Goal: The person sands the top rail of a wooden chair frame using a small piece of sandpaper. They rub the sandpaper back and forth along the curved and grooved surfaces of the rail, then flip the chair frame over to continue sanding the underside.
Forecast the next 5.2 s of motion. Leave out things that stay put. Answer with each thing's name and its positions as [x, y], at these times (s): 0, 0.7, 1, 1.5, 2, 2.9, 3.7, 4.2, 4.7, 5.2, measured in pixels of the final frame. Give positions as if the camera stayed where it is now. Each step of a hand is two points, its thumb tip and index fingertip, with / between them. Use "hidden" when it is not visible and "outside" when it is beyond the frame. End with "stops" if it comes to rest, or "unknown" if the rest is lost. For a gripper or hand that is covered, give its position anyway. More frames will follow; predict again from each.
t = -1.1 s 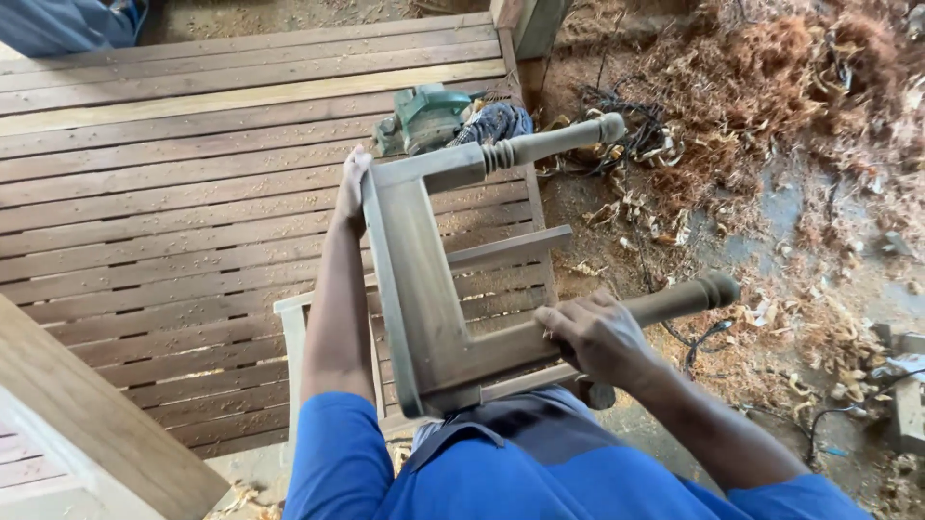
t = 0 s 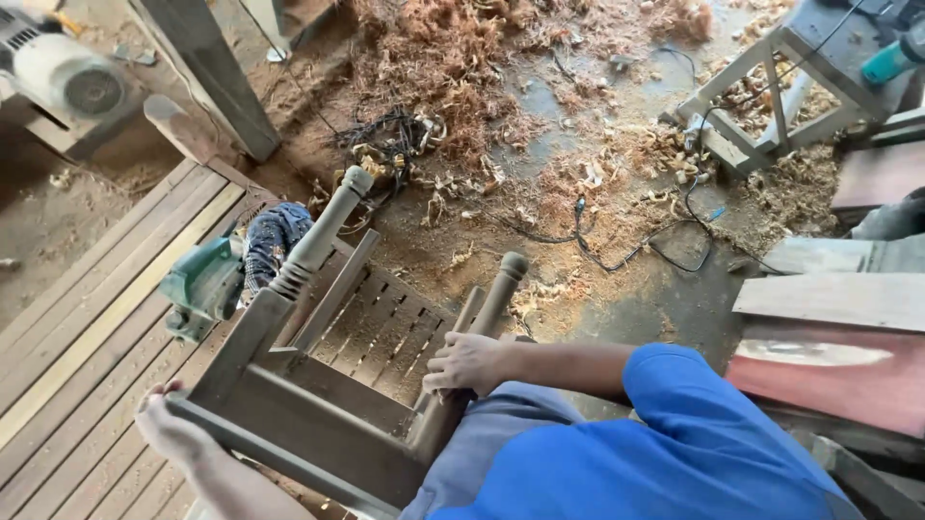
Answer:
wooden chair frame with turned legs: [315, 419] [337, 421] [334, 428] [315, 426] [304, 430] [317, 429] stops
left hand: [162, 400]/[170, 388] [313, 490]/[288, 494] [373, 509]/[351, 498] [360, 491]/[327, 486] [282, 439]/[251, 438] [183, 386]/[198, 380] [166, 397]/[180, 386] [164, 397]/[181, 390] [153, 410]/[181, 391] [164, 404]/[185, 389]
right hand: [460, 394]/[430, 387] [303, 437]/[267, 410] [232, 400]/[232, 374] [372, 457]/[338, 444] [402, 473]/[362, 478] [412, 479]/[381, 470] [259, 410]/[228, 389] [224, 389]/[198, 358] [257, 423]/[225, 401] [287, 439]/[246, 424]

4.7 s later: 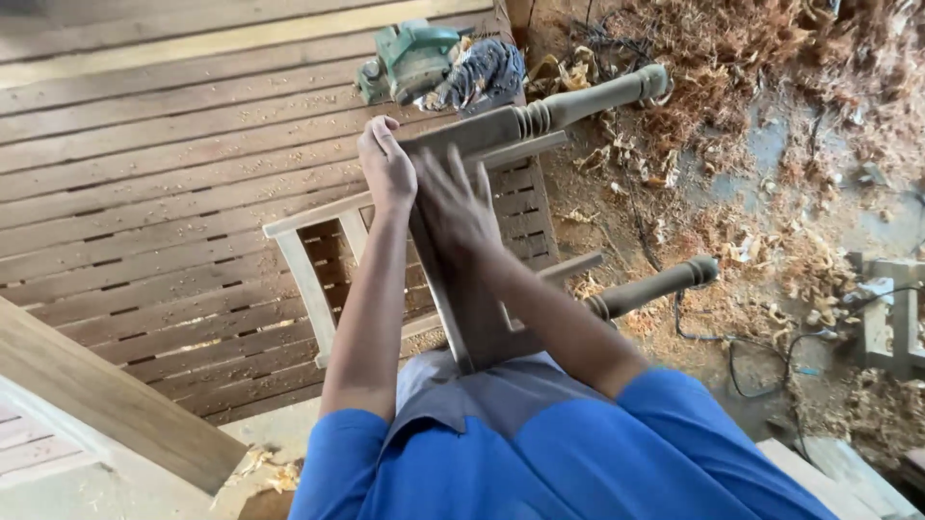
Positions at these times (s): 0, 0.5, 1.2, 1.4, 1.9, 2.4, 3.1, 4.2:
wooden chair frame with turned legs: [465, 251] [465, 249] [459, 239] [463, 249] [467, 260] [462, 255] [456, 248] [451, 228]
left hand: [372, 126]/[395, 130] [377, 129]/[394, 131] [378, 120]/[398, 126] [376, 120]/[398, 126] [382, 124]/[402, 131] [449, 262]/[408, 230] [497, 373]/[431, 318] [488, 352]/[454, 301]
right hand: [420, 205]/[415, 167] [436, 236]/[420, 199] [484, 339]/[472, 301] [534, 331]/[520, 324] [564, 337]/[561, 327] [507, 326]/[498, 316] [452, 348]/[446, 344] [447, 362]/[449, 355]

